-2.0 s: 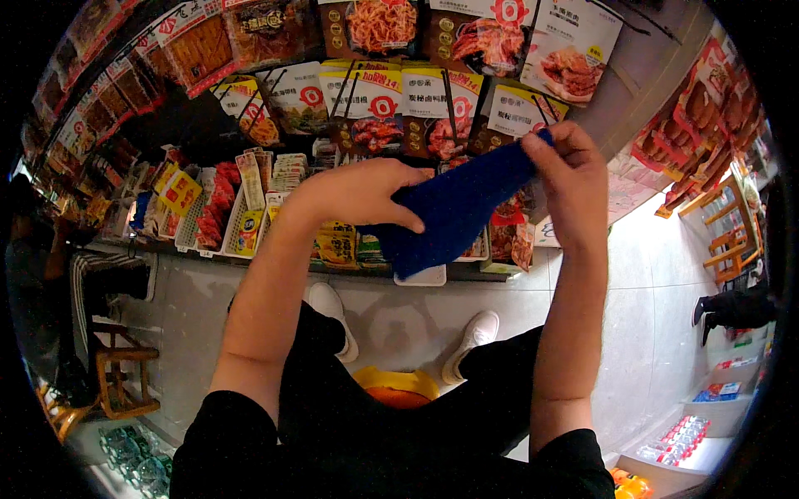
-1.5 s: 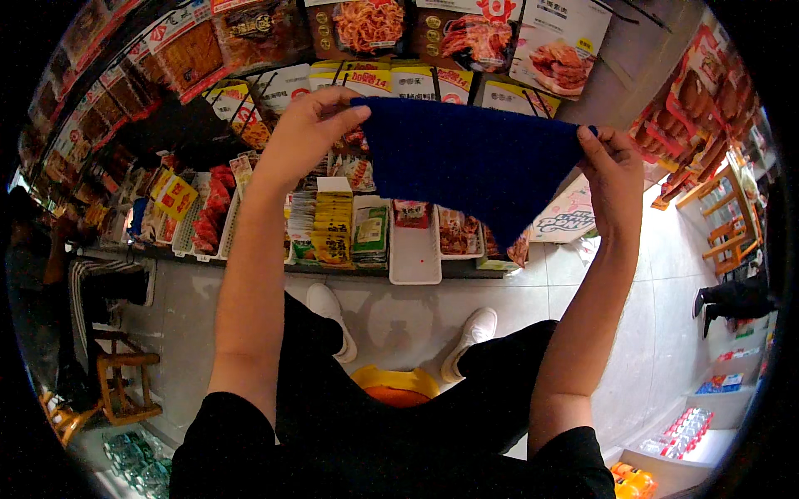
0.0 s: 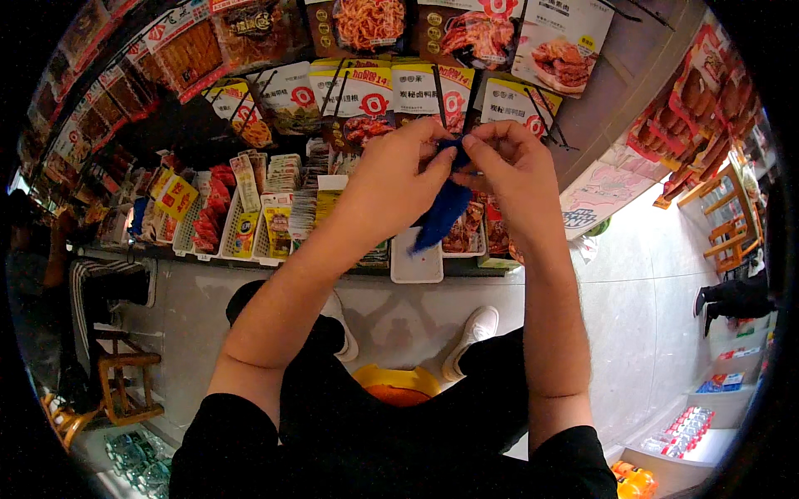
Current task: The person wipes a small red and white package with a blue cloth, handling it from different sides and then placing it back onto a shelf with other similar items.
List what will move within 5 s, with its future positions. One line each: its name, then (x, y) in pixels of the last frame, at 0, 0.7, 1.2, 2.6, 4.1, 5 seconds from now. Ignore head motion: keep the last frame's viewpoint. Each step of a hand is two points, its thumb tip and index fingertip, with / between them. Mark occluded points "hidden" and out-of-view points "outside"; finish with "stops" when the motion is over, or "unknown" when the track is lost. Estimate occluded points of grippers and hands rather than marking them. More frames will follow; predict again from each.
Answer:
blue cloth: (444, 200) (445, 199) (434, 178) (437, 225) (462, 89) (431, 118)
left hand: (444, 146)/(440, 137) (452, 148)/(446, 141) (423, 124)/(425, 117) (449, 199)/(440, 168) (394, 60)/(403, 61) (418, 155)/(419, 158)
right hand: (471, 136)/(474, 135) (485, 137)/(473, 133) (484, 175)/(489, 163) (457, 187)/(464, 149) (515, 72)/(503, 69) (490, 191)/(490, 185)

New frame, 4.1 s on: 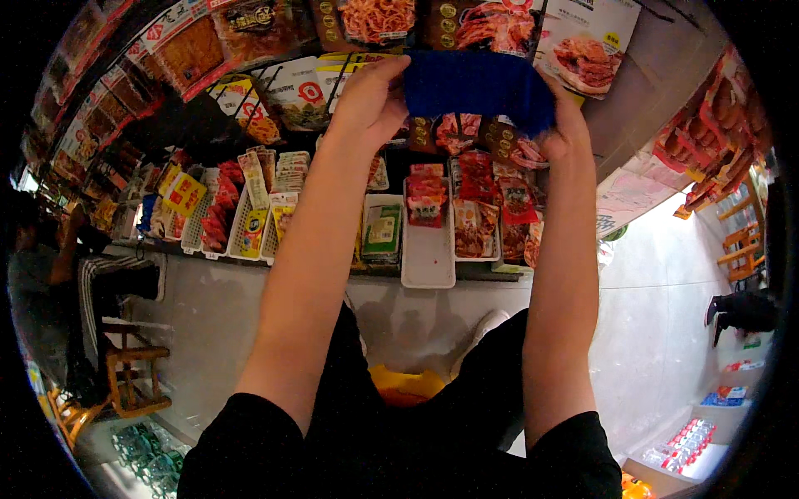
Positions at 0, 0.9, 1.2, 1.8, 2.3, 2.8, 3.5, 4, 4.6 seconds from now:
blue cloth: (478, 87) (445, 117) (445, 117) (445, 117) (445, 117) (445, 117) (471, 112) (481, 68) (385, 197)
small red and white snack package: hidden hidden hidden (510, 201) (498, 218) (398, 214) (406, 187) (401, 180) (417, 250)
left hand: (404, 55)/(413, 56) (431, 154)/(432, 157) (461, 196)/(454, 193) (510, 214)/(497, 212) (501, 209)/(495, 207) (404, 204)/(406, 193) (408, 175)/(409, 158) (402, 167)/(404, 150) (415, 213)/(418, 196)
right hand: (535, 69)/(522, 66) (506, 191)/(506, 186) (505, 193)/(512, 192) (525, 207)/(535, 204) (515, 234)/(513, 223) (469, 148)/(441, 166) (492, 97)/(481, 97) (487, 62)/(499, 50) (413, 206)/(401, 159)

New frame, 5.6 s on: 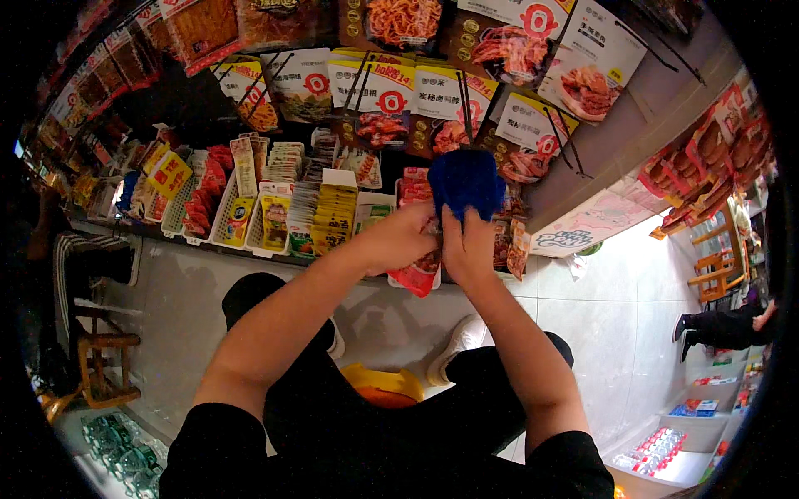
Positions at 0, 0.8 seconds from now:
blue cloth: (466, 183) (485, 202)
small red and white snack package: (419, 256) (431, 237)
right hand: (452, 200)/(455, 205) (510, 178)/(483, 175)

